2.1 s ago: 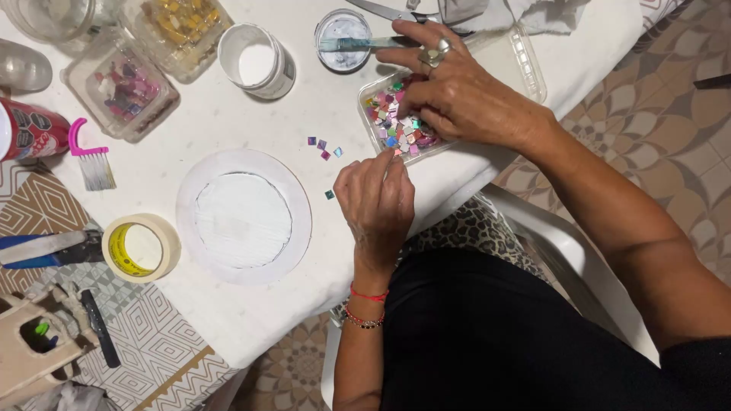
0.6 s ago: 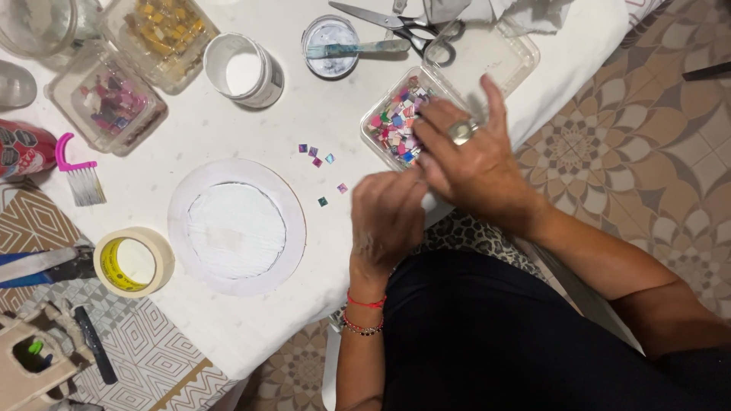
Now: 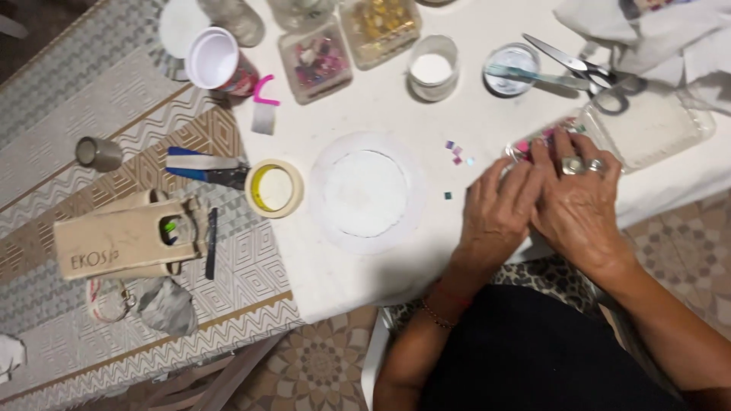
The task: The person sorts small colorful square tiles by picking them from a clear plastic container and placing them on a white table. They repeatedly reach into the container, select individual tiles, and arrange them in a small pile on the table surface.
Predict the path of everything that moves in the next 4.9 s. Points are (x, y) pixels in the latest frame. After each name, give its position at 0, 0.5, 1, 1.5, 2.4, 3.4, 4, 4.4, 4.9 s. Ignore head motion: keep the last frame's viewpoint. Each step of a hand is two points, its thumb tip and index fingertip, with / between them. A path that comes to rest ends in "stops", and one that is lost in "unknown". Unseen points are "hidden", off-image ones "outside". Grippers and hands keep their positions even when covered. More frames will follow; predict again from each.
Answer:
clear hinged container of multicolored tiles: (551, 148) (542, 163) (559, 159) (545, 166) (554, 159) (551, 168) (557, 169) stops
left hand: (524, 193)/(538, 166) (527, 208)/(554, 191) (529, 199)/(535, 193) (524, 195)/(528, 192) (593, 196)/(595, 185) (551, 166)/(545, 170) (564, 153)/(557, 156) (563, 150)/(551, 121) (556, 160)/(548, 129)
right hand: (521, 191)/(535, 140) (549, 214)/(527, 153) (528, 210)/(518, 168) (532, 203)/(531, 193) (571, 180)/(600, 198) (544, 209)/(587, 196) (549, 201)/(577, 194) (551, 202)/(579, 193) (548, 206)/(581, 190)

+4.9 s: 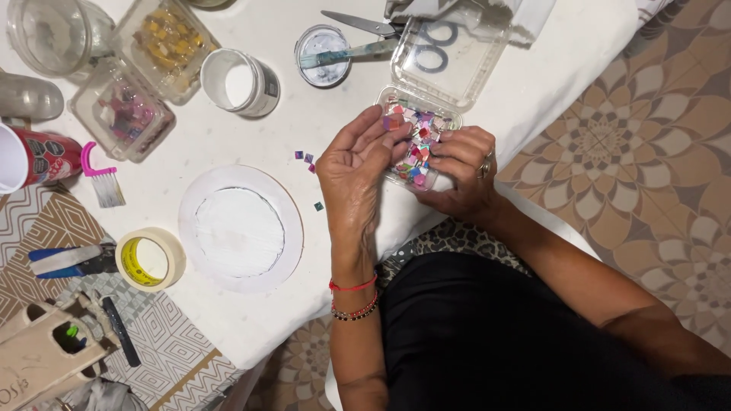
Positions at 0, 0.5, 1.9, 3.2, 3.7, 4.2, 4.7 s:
green square tile: hidden hidden (408, 157) hidden hidden (328, 177) (328, 177)
left hand: (394, 141)/(378, 109) (390, 141)/(408, 116) (407, 162)/(368, 131) (398, 169)/(404, 158) (325, 180)/(327, 180) (418, 137)/(427, 135) (403, 142)/(408, 139)
right hand: (407, 190)/(430, 163) (410, 188)/(463, 163) (426, 161)/(415, 145) (419, 153)/(418, 149) (471, 107)/(465, 109) (482, 121)/(477, 104) (477, 117)/(470, 110)

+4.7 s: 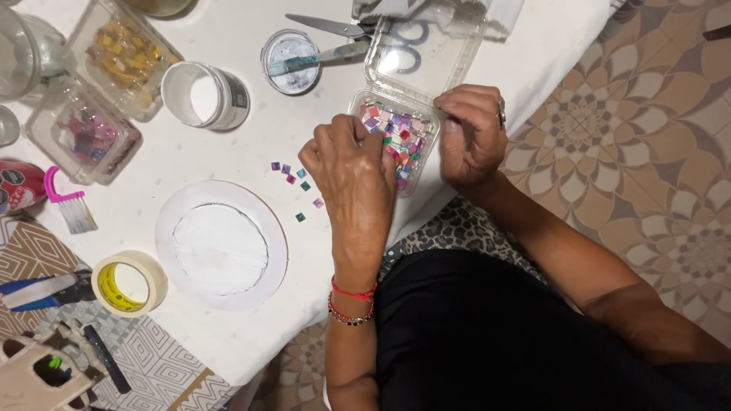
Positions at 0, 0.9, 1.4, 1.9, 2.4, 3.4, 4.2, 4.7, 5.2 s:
teal square tile: hidden hidden hidden hidden hidden hidden (390, 137) (315, 162) (320, 154)
left hand: (378, 147)/(383, 143) (381, 139)/(394, 133) (403, 130)/(390, 120) (397, 129)/(398, 128) (298, 185)/(303, 188) (397, 140)/(403, 141) (388, 138)/(382, 121) (306, 162)/(307, 162) (310, 153)/(315, 153)
right hand: (451, 118)/(443, 111) (442, 120)/(442, 112) (442, 121)/(440, 116) (439, 120)/(436, 119) (438, 120)/(436, 119) (441, 120)/(469, 96) (441, 121)/(464, 99) stops

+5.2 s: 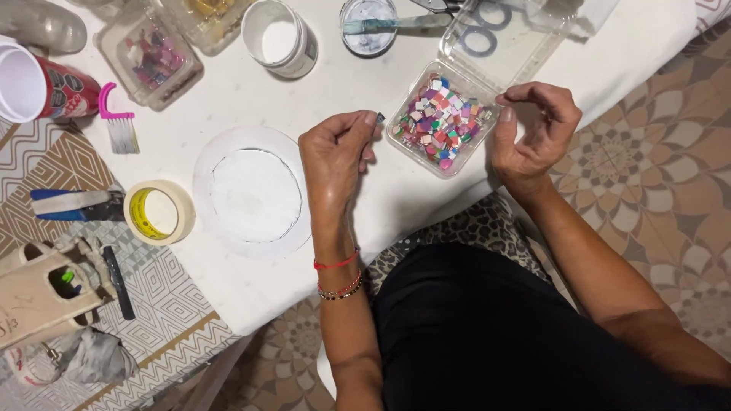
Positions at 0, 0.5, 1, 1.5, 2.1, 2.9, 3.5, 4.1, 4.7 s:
teal square tile: (380, 116) (375, 122) (349, 142) stops
left hand: (372, 113)/(374, 116) (367, 118)/(369, 120) (339, 143)/(332, 168) (441, 125)/(473, 109) (429, 122)/(444, 128) (466, 113)/(469, 120) (470, 119)/(466, 115) (458, 136)/(463, 119) (450, 141)/(454, 129)
right hand: (506, 104)/(537, 86) (506, 103)/(536, 86) (510, 104)/(534, 90) (510, 103)/(544, 87) (502, 104)/(540, 88) (503, 105)/(538, 87) (502, 104)/(534, 92) (457, 135)/(459, 122) (452, 135)/(454, 123)

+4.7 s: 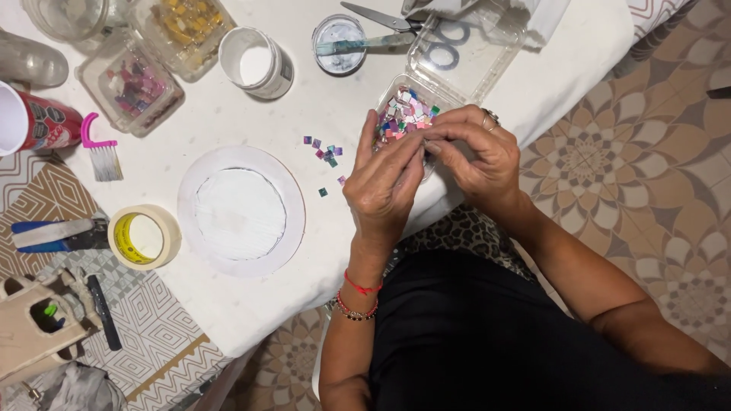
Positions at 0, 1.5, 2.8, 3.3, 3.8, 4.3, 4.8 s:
dark square tile: hidden hidden (365, 143) (341, 157) (322, 167) stops
dark green square tile: hidden hidden hidden (355, 179) (351, 176) (347, 173) (344, 169)
left hand: (421, 146)/(423, 134) (422, 161)/(426, 155) (359, 142)/(352, 130) (308, 169)/(317, 169) (276, 166)/(278, 160) (340, 170)/(340, 173) (314, 157)/(315, 158)
right hand: (423, 141)/(423, 129) (421, 157)/(415, 151) (433, 134)/(427, 107) (351, 190)/(339, 191) (340, 186)/(314, 170) (386, 213)/(383, 208) (391, 219)/(384, 214)

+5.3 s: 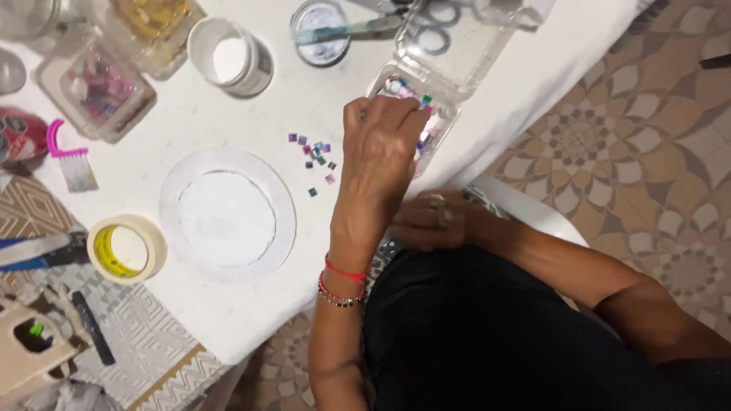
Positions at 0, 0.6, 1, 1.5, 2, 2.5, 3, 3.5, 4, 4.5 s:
left hand: (418, 130)/(429, 120) (399, 133)/(403, 134) (433, 120)/(424, 122) (409, 114)/(420, 114) (416, 120)/(413, 121) (420, 128)/(436, 129) (308, 139)/(305, 152) (297, 145)/(293, 134) (327, 134)/(334, 113) (368, 109)/(395, 110)
right hand: (406, 238)/(386, 233) (407, 185)/(409, 188) (407, 185)/(408, 187) (407, 184)/(407, 185) (406, 178)/(417, 195) (421, 185)/(430, 186) (400, 183)/(406, 185) (402, 183)/(406, 183) (406, 184)/(412, 182) (406, 181)/(414, 180)

